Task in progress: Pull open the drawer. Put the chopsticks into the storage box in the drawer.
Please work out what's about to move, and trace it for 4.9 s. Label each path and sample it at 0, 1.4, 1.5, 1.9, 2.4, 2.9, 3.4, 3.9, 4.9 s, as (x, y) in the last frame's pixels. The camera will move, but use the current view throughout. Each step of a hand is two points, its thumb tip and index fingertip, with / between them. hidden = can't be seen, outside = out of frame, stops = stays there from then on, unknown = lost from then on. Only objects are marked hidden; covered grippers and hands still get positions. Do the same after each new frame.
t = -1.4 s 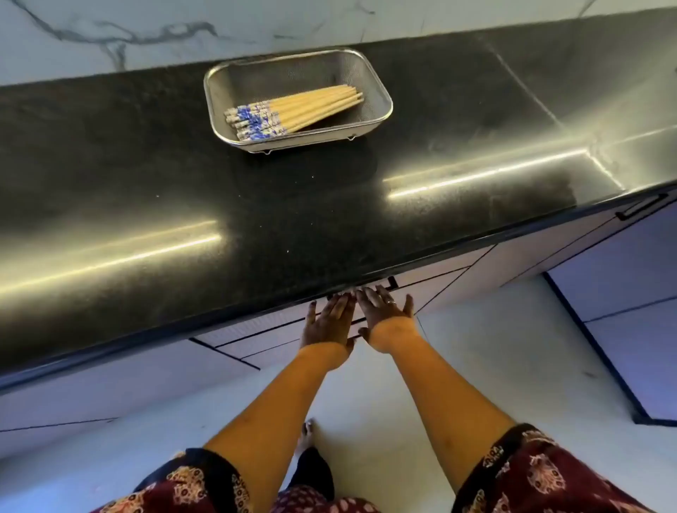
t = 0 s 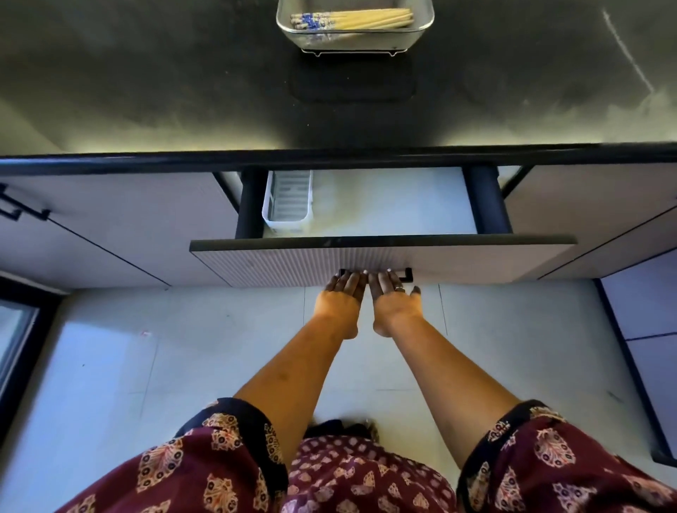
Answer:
kitchen drawer with ribbed front: (376, 217) (385, 275) (387, 276) (385, 279) (396, 267) stops
white slotted plastic storage box: (289, 193) (296, 267) stops
left hand: (352, 321)/(362, 271) (262, 459)/(259, 396) (262, 463)/(259, 400) (233, 436)/(231, 379) (103, 346)/(75, 287) outside (79, 165)/(76, 119) (200, 62)/(208, 21) outside
right hand: (384, 318)/(374, 269) (311, 453)/(311, 392) (309, 454)/(310, 410) (291, 434)/(293, 414) (166, 351)/(165, 281) (40, 242)/(36, 181) (107, 176)/(117, 122) (219, 81)/(245, 53) (320, 6)/(330, 13)

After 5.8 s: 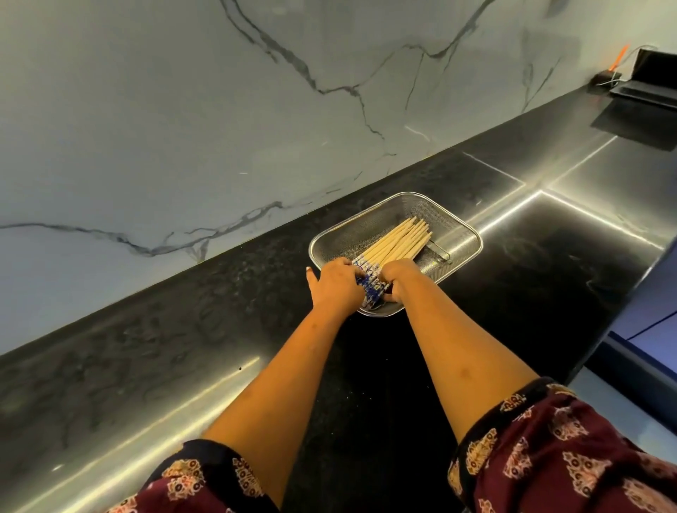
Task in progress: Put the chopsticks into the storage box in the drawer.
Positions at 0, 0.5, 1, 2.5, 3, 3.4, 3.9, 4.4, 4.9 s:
bunch of blue-patterned wooden chopsticks: (389, 257) (398, 258) (399, 258) (349, 271) (398, 296) (499, 398) outside outside outside
left hand: (359, 284)/(366, 272) (360, 274)/(368, 270) (370, 279)/(380, 265) (343, 246)/(343, 236) (398, 277)/(401, 267) (482, 361)/(481, 347) outside outside outside
right hand: (380, 275)/(381, 274) (390, 276)/(398, 270) (392, 274)/(394, 270) (436, 292)/(394, 291) (475, 311)/(424, 307) (558, 402)/(507, 402) outside outside outside

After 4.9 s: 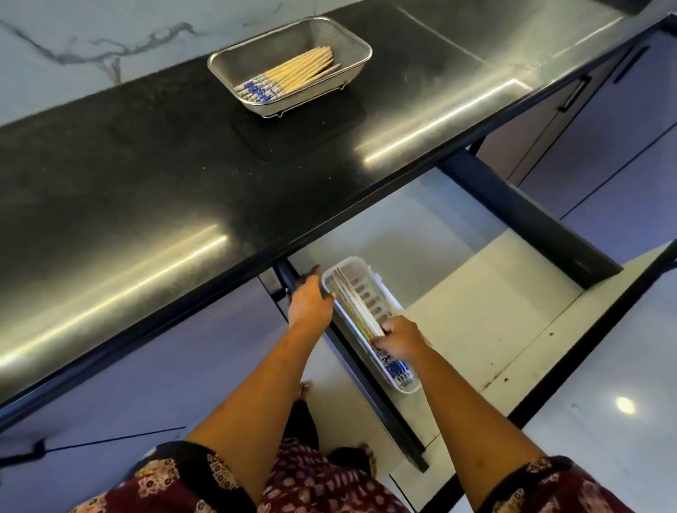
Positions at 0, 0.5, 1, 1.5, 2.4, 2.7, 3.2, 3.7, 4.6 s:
white slotted plastic storage box: (374, 324) (382, 330) (395, 357) (398, 360) stops
bunch of blue-patterned wooden chopsticks: (372, 328) (376, 344) (390, 367) stops
left hand: (330, 291)/(318, 269) (341, 296)/(331, 282) (362, 329)/(342, 299) (366, 336)/(351, 297) (362, 344)/(345, 310) (360, 344)/(345, 311) (359, 340)/(345, 310) (337, 260)/(331, 245) (231, 68)/(235, 66)
right hand: (373, 345)/(387, 343) (380, 348)/(375, 343) (391, 380)/(394, 373) (396, 389)/(399, 365) (417, 382)/(410, 372) (418, 387)/(410, 375) (414, 390)/(407, 384) (366, 299)/(363, 301) (282, 68)/(273, 61)

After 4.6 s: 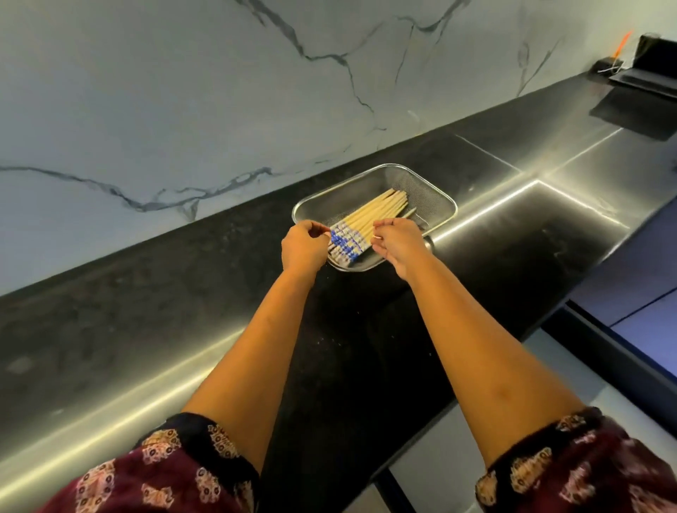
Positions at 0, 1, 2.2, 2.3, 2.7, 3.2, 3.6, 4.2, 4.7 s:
bunch of blue-patterned wooden chopsticks: hidden (369, 221) (377, 221) (378, 220) (375, 205) (384, 244) (429, 294) (518, 451) outside
left hand: (324, 233)/(327, 229) (341, 234)/(347, 233) (341, 234)/(351, 233) (343, 227)/(352, 225) (353, 200)/(355, 199) (384, 215)/(392, 217) (423, 268)/(431, 266) (514, 428)/(519, 424) (459, 500)/(455, 479)
right hand: (376, 232)/(370, 230) (360, 238)/(366, 235) unknown

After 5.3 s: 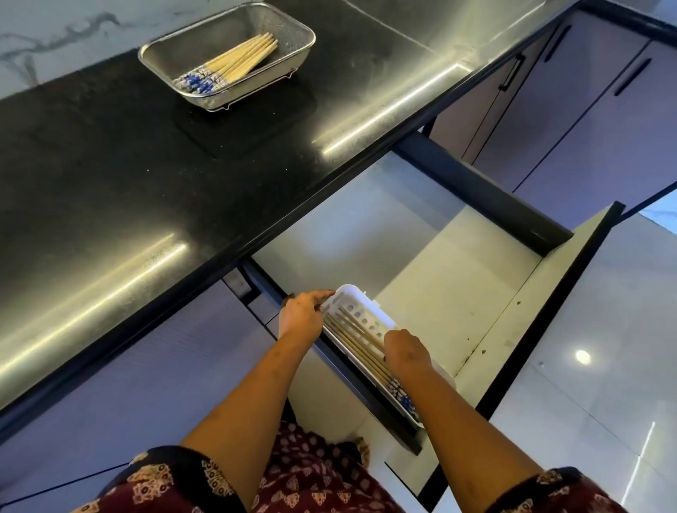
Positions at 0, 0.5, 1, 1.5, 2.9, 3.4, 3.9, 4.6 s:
bunch of blue-patterned wooden chopsticks: hidden hidden hidden hidden hidden (223, 60) (223, 62) (212, 47)
left hand: (315, 304)/(331, 289) (314, 306)/(330, 292) (316, 307)/(330, 291) (317, 308)/(329, 291) (166, 68)/(170, 62) (176, 79)/(199, 78) (178, 81)/(201, 79) (163, 65)/(178, 57)
right hand: (393, 348)/(391, 346) (390, 346)/(386, 341) (393, 351)/(389, 343) (388, 354)/(385, 348) (205, 64)/(192, 61) (220, 87)/(245, 81) (220, 89)/(252, 81) (212, 66)/(202, 60)

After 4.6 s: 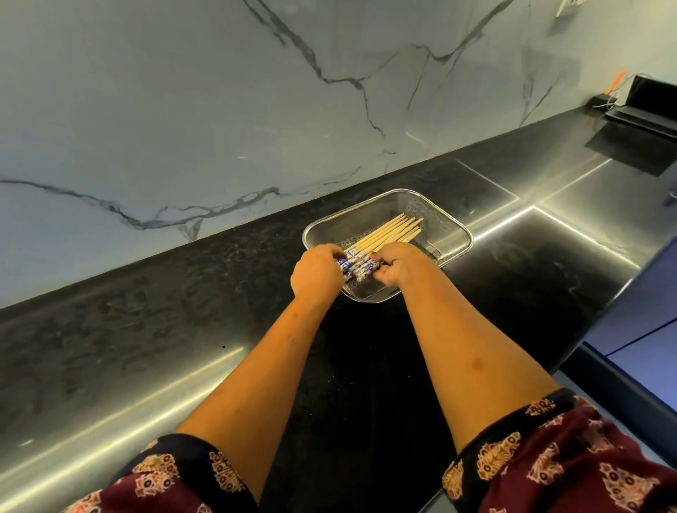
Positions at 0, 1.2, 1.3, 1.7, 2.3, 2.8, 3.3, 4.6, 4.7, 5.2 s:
bunch of blue-patterned wooden chopsticks: (379, 246) (513, 486) (539, 505) outside outside outside outside outside outside outside
left hand: (330, 260)/(343, 250) (505, 449)/(517, 446) (533, 471)/(547, 471) (567, 503)/(580, 506) outside outside outside outside stops
right hand: (371, 259)/(365, 256) (621, 509)/(564, 509) outside outside outside outside outside outside outside outside

